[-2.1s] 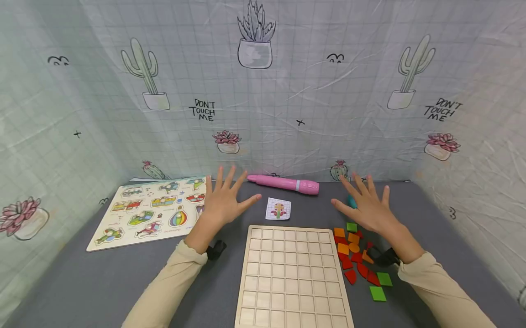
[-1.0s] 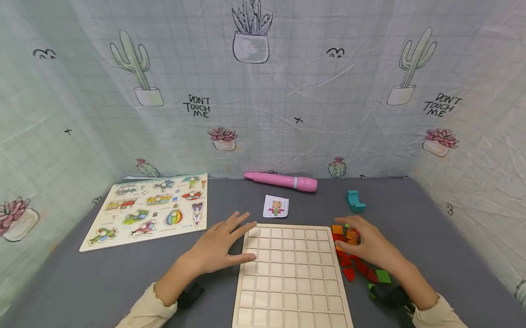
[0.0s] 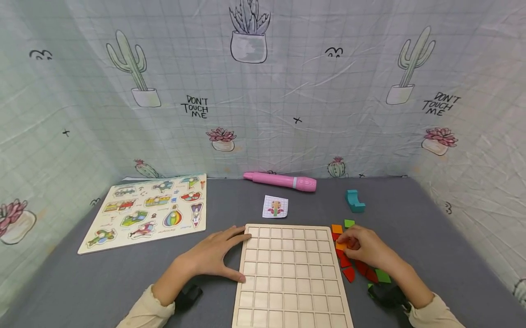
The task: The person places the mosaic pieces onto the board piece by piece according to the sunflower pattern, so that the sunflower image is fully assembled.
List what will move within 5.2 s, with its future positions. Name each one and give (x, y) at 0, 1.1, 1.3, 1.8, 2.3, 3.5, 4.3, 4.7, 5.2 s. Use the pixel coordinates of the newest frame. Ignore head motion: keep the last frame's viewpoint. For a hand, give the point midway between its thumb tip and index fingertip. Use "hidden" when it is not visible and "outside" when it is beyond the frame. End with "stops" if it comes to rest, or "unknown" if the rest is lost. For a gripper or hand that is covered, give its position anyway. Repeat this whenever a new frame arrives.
orange square tile: (341, 246) (342, 247) (341, 248) (339, 244) (315, 241) (287, 245) stops
right hand: (340, 250) (339, 252) (336, 252) (335, 247) (310, 245) (286, 249) (296, 247) (313, 245) (325, 241)

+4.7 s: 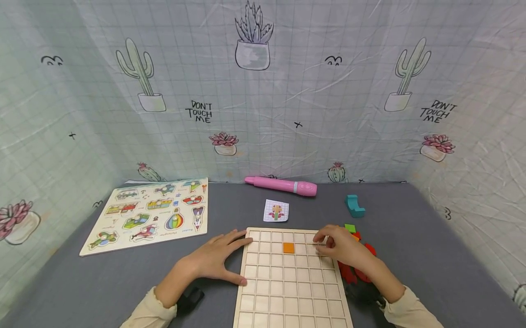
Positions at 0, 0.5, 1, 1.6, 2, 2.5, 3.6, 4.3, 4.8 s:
red triangle tile: (338, 238) (338, 238) (338, 240) (338, 239) (337, 239) (329, 243) (301, 248) (300, 249) (301, 244)
right hand: (313, 248) (325, 244) (334, 244) (331, 243) (332, 244) (322, 247) (295, 253) (297, 251) (309, 245)

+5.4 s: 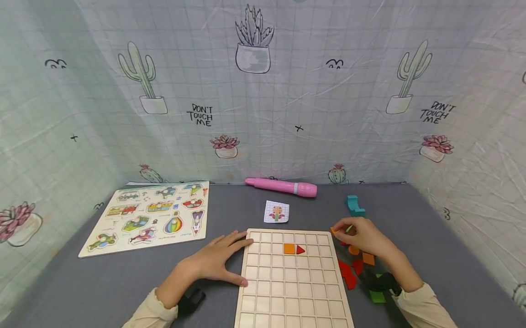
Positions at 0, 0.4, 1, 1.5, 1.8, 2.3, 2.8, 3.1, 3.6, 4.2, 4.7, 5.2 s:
red triangle tile: (344, 243) (344, 243) (345, 241) (342, 242) (340, 239) (324, 239) (300, 242) (290, 245) (278, 248) stops
right hand: (334, 236) (343, 241) (341, 245) (340, 246) (338, 244) (321, 244) (297, 246) (288, 250) (276, 252) (275, 251) (277, 252) (283, 251)

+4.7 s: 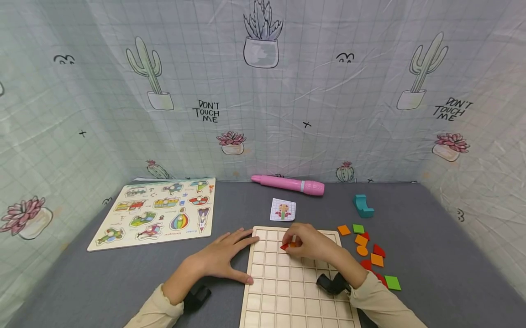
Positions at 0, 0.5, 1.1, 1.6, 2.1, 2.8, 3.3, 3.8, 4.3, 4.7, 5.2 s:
orange circle tile: hidden hidden hidden hidden (361, 250) (353, 248) (348, 245) (337, 241) (315, 252) (304, 258) (299, 260)
right hand: (283, 250) (290, 250) (316, 249) (338, 245) (357, 252) (350, 252) (343, 248) (332, 246) (310, 255) (299, 262) (297, 264)

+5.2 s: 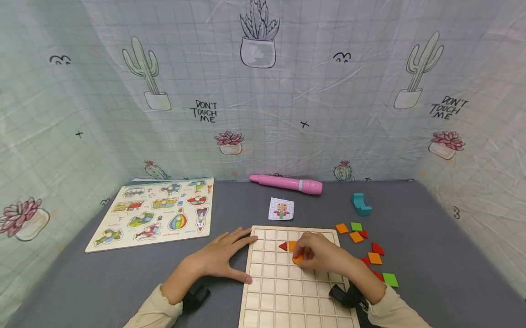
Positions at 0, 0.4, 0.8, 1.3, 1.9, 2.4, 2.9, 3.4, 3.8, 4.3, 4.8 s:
orange square tile: (342, 228) (342, 228) (342, 228) (342, 228) (342, 228) (341, 227) (342, 228) (342, 227) (335, 231) (322, 243) (312, 256)
right hand: (296, 263) (294, 263) (293, 262) (304, 252) (327, 235) (336, 230) (340, 231) (338, 231) (330, 235) (317, 246) (308, 260)

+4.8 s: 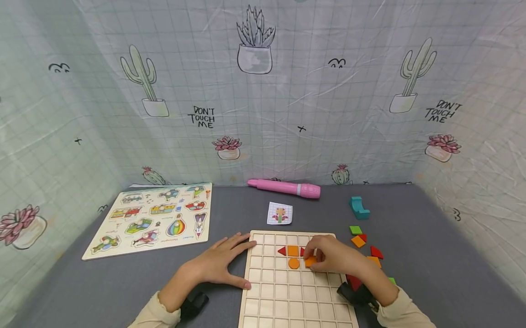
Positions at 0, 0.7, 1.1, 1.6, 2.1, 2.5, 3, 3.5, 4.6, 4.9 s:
orange square tile: (358, 241) (358, 241) (358, 241) (358, 241) (358, 241) (358, 241) (354, 240) (350, 241) (317, 249) (303, 253)
right hand: (306, 266) (304, 268) (304, 268) (320, 255) (338, 248) (351, 246) (353, 244) (346, 246) (312, 252) (299, 256)

